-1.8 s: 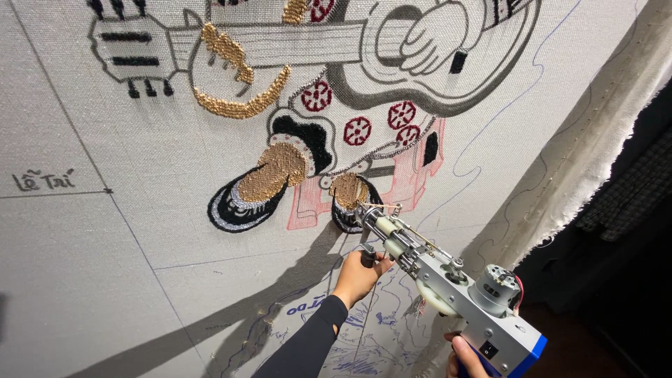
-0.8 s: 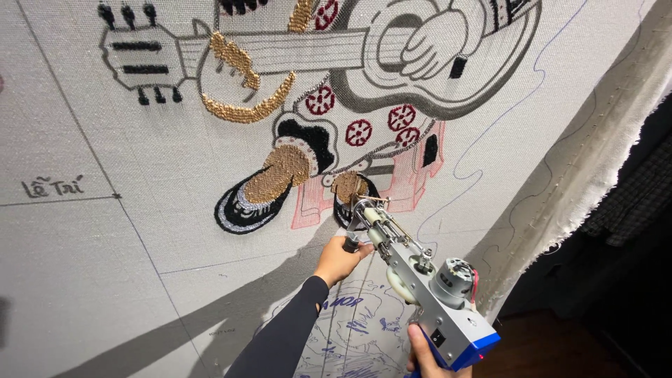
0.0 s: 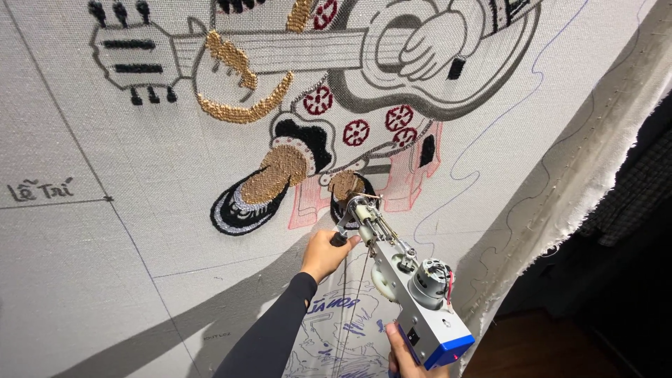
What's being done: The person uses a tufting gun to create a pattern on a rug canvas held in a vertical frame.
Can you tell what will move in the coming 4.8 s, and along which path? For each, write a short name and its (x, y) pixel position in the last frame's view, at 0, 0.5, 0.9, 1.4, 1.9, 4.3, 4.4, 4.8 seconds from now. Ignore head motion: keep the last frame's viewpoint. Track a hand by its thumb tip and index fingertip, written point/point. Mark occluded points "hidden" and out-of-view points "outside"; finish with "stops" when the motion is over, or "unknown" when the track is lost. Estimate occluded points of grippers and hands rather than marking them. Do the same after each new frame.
silver and blue tufting gun: (406, 281) (407, 275) (408, 273) (412, 270) (413, 265) (449, 293) (445, 293) (420, 280)
left hand: (358, 240)/(339, 256) (360, 234)/(345, 248) (361, 233)/(347, 246) (363, 228)/(347, 242) (363, 224)/(349, 237) (395, 269)/(389, 268) (393, 266)/(387, 264) (379, 247)/(373, 249)
right hand: (389, 333)/(401, 325) (391, 321)/(401, 318) (391, 319)/(400, 319) (394, 316)/(400, 317) (393, 311)/(401, 311) unknown

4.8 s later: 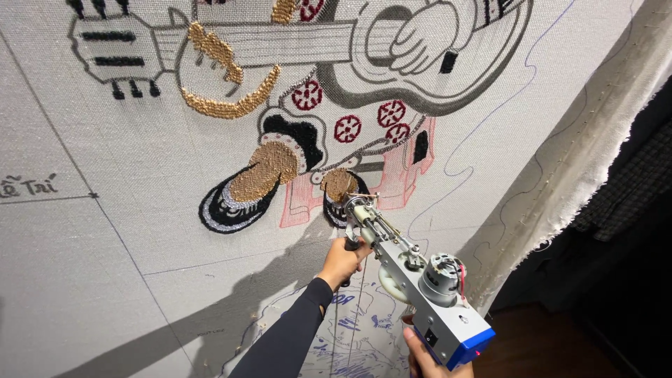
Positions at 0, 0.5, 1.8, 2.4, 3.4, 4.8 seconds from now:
silver and blue tufting gun: (414, 279) (409, 274) (411, 265) (421, 269) (482, 293) (429, 286)
left hand: (373, 247)/(367, 249) (369, 242)/(366, 243) (367, 228)/(364, 232) (370, 234)/(369, 230) (412, 258)/(407, 256) (380, 258)/(375, 259)
right hand: (405, 331)/(412, 321) (395, 324)/(406, 320) (396, 315)/(404, 316) (406, 321)/(410, 315) (472, 353)/(461, 335) (417, 342)/(420, 332)

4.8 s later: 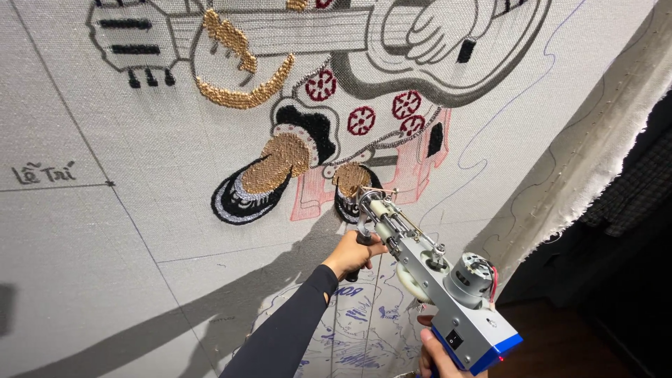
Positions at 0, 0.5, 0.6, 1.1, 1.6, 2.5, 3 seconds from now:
silver and blue tufting gun: (436, 277) (468, 296) (467, 295) (460, 287) (455, 283) (416, 263) (418, 254)
left hand: (387, 248)/(382, 249) (403, 262)/(401, 259) (402, 261)/(400, 258) (399, 256)/(396, 253) (396, 252)/(395, 250) (374, 227)/(372, 225) (378, 216)/(372, 222)

